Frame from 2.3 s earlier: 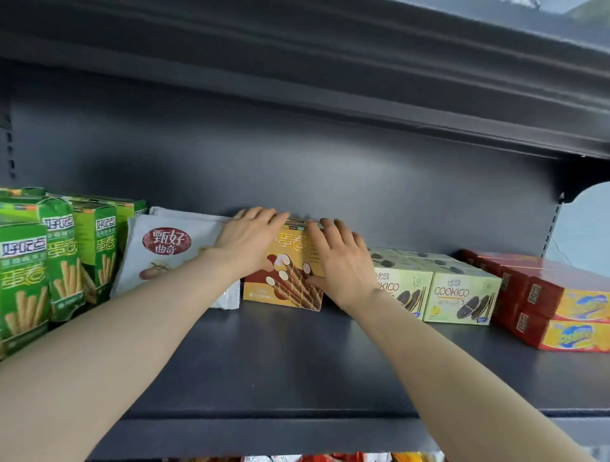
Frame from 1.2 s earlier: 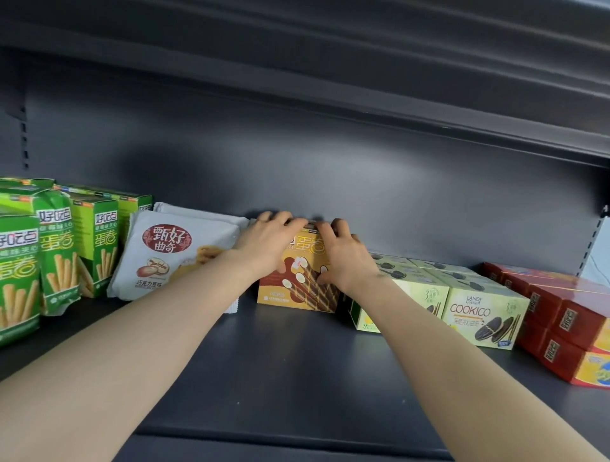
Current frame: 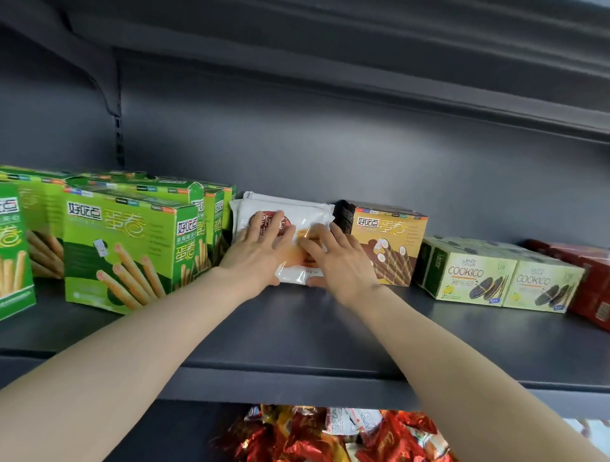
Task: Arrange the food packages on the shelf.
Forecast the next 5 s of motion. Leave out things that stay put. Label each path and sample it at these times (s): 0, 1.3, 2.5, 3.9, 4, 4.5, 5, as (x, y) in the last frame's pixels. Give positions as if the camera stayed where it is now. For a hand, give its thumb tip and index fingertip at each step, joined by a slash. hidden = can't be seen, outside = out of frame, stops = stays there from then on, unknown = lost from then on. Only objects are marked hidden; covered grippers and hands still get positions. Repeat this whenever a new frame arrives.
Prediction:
white cookie bag: (284, 242) (290, 240) (301, 238) stops
green egg roll box: (127, 252) (127, 252) (195, 244) (208, 258) (209, 256) (210, 253) (207, 245)
left hand: (275, 273)/(288, 218) (265, 261)/(272, 192) (84, 289)/(72, 194) (155, 241)/(153, 177) (156, 238)/(154, 179) (148, 241)/(162, 179) (147, 229)/(143, 176)
right hand: (311, 279)/(305, 238) (319, 244)/(314, 207) (106, 270)/(122, 221) (161, 222)/(199, 187) (159, 221)/(202, 187) (150, 226)/(201, 195) (168, 232)/(206, 176)

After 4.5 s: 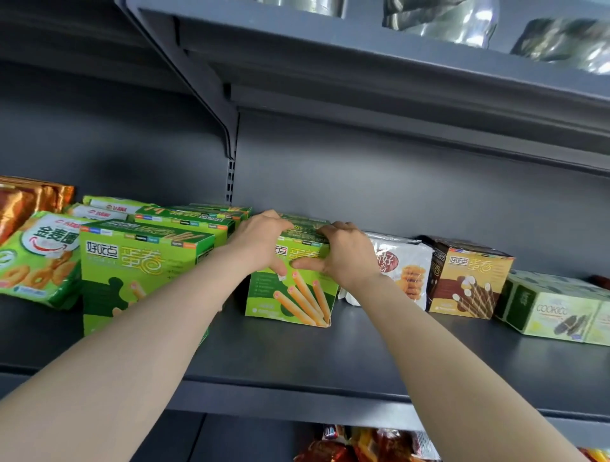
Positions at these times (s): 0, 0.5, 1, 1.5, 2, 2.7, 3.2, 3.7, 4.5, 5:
green egg roll box: (292, 279) (292, 277) (292, 277) (295, 279) (295, 278) (293, 279) (294, 277) (294, 278) (297, 281) (304, 281)
left hand: (289, 279)/(291, 222) (297, 270)/(283, 221) (292, 276)/(273, 216) (302, 280)/(294, 222) (302, 275)/(293, 224) (293, 290)/(288, 214) (280, 289)/(274, 206) (289, 283)/(265, 209) (293, 272)/(274, 207) (299, 280)/(288, 222)
right hand: (292, 266)/(321, 235) (309, 272)/(339, 223) (298, 274)/(325, 232) (299, 274)/(325, 235) (298, 263)/(318, 231) (299, 282)/(335, 228) (306, 283)/(334, 236) (302, 272)/(337, 224) (297, 267)/(320, 228) (296, 277)/(322, 230)

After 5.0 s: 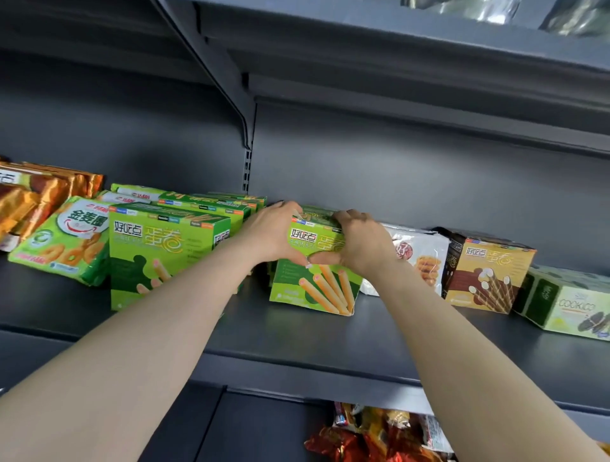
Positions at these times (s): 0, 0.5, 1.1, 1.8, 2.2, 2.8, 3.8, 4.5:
green egg roll box: (316, 268) (315, 267) (302, 264) (294, 264) stops
green egg roll box: (164, 259) (164, 259) (164, 259) (164, 259) (164, 259) (184, 253) (213, 251) (214, 255)
left hand: (312, 265)/(301, 210) (310, 262)/(301, 213) (289, 261)/(269, 202) (253, 257)/(281, 202) (145, 288)/(132, 211) (160, 277)/(155, 198) (184, 261)/(197, 199) (192, 258)/(206, 199)
right hand: (308, 263)/(335, 218) (305, 258)/(327, 220) (310, 261)/(331, 223) (302, 269)/(326, 222) (222, 314)/(244, 258) (208, 282)/(201, 231) (223, 183)/(237, 191) (219, 187)/(235, 198)

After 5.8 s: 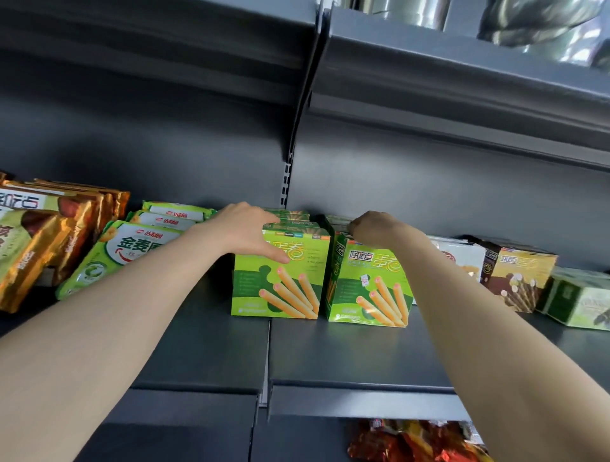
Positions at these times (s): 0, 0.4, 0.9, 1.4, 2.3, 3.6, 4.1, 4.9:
green egg roll box: (279, 273) (277, 273) (276, 275) (274, 274) (241, 298) (238, 302) stops
green egg roll box: hidden hidden hidden hidden hidden (301, 233) (272, 232) (265, 220)
left hand: (292, 261)/(280, 217) (291, 266)/(280, 213) (286, 188)/(264, 203) (272, 254)/(257, 212) (233, 262)/(218, 213) (266, 191)/(254, 183) (246, 210)/(241, 201) (239, 208)/(230, 209)
right hand: (354, 229)/(354, 233) (354, 228)/(352, 228) (338, 209)/(328, 212) (282, 209)/(293, 225) (264, 216)/(277, 230) (324, 219)/(321, 202) (300, 216)/(295, 208) (290, 215)/(290, 218)

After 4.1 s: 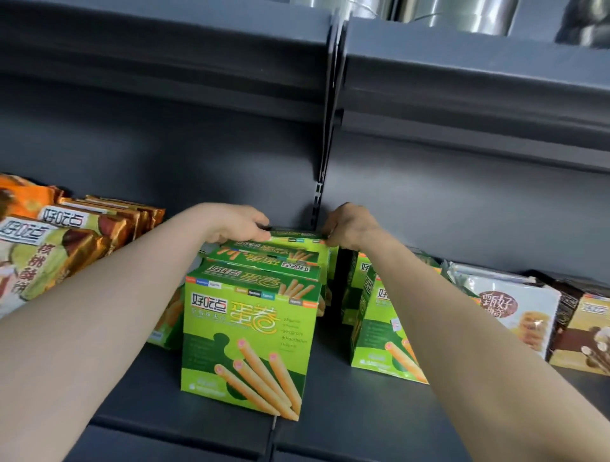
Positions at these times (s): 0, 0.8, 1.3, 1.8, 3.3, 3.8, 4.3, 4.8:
green egg roll box: (248, 345) (248, 345) (245, 345) (315, 368) (407, 330) (402, 332) stops
green egg roll box: (264, 259) (264, 259) (268, 264) (233, 337) (256, 315) (256, 315) (249, 312) (280, 294)
green egg roll box: (297, 257) (288, 247) hidden hidden hidden hidden hidden hidden
left hand: (270, 235)/(267, 223) (261, 234)/(253, 233) (242, 248)/(230, 226) (258, 285)/(259, 258) (401, 333)/(361, 253) (374, 334)/(387, 266) (239, 338)/(218, 253) (286, 304)/(245, 248)
right hand: (329, 242)/(325, 232) (315, 244)/(316, 246) (278, 267)/(301, 264) (355, 339)/(367, 293) (412, 337)/(450, 266) (407, 331)/(435, 269) (257, 339)/(257, 289) (292, 326)/(285, 260)

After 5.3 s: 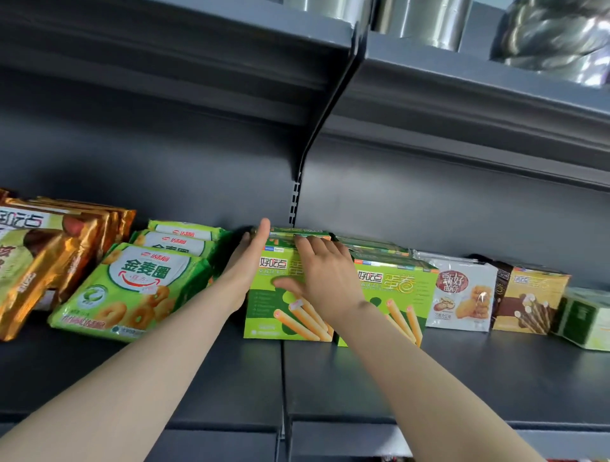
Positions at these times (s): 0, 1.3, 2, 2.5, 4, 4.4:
green egg roll box: (389, 303) (389, 303) (389, 303) (385, 302) (351, 314) (351, 314)
green egg roll box: (290, 291) (291, 294) (290, 293) (290, 288) (273, 296) (273, 296)
green ring biscuit bag: (129, 291) (129, 291) (129, 291) (129, 291) (135, 291) (148, 285)
left hand: (263, 217)/(260, 233) (285, 293)/(282, 224) (294, 294)/(297, 225) (313, 319)/(335, 241) (94, 322)/(114, 259) (118, 327)/(137, 262)
right hand: (271, 280)/(301, 250) (286, 266)/(299, 227) (290, 283)/(314, 236) (349, 305)/(379, 260) (133, 334)/(151, 286) (147, 318)/(167, 275)

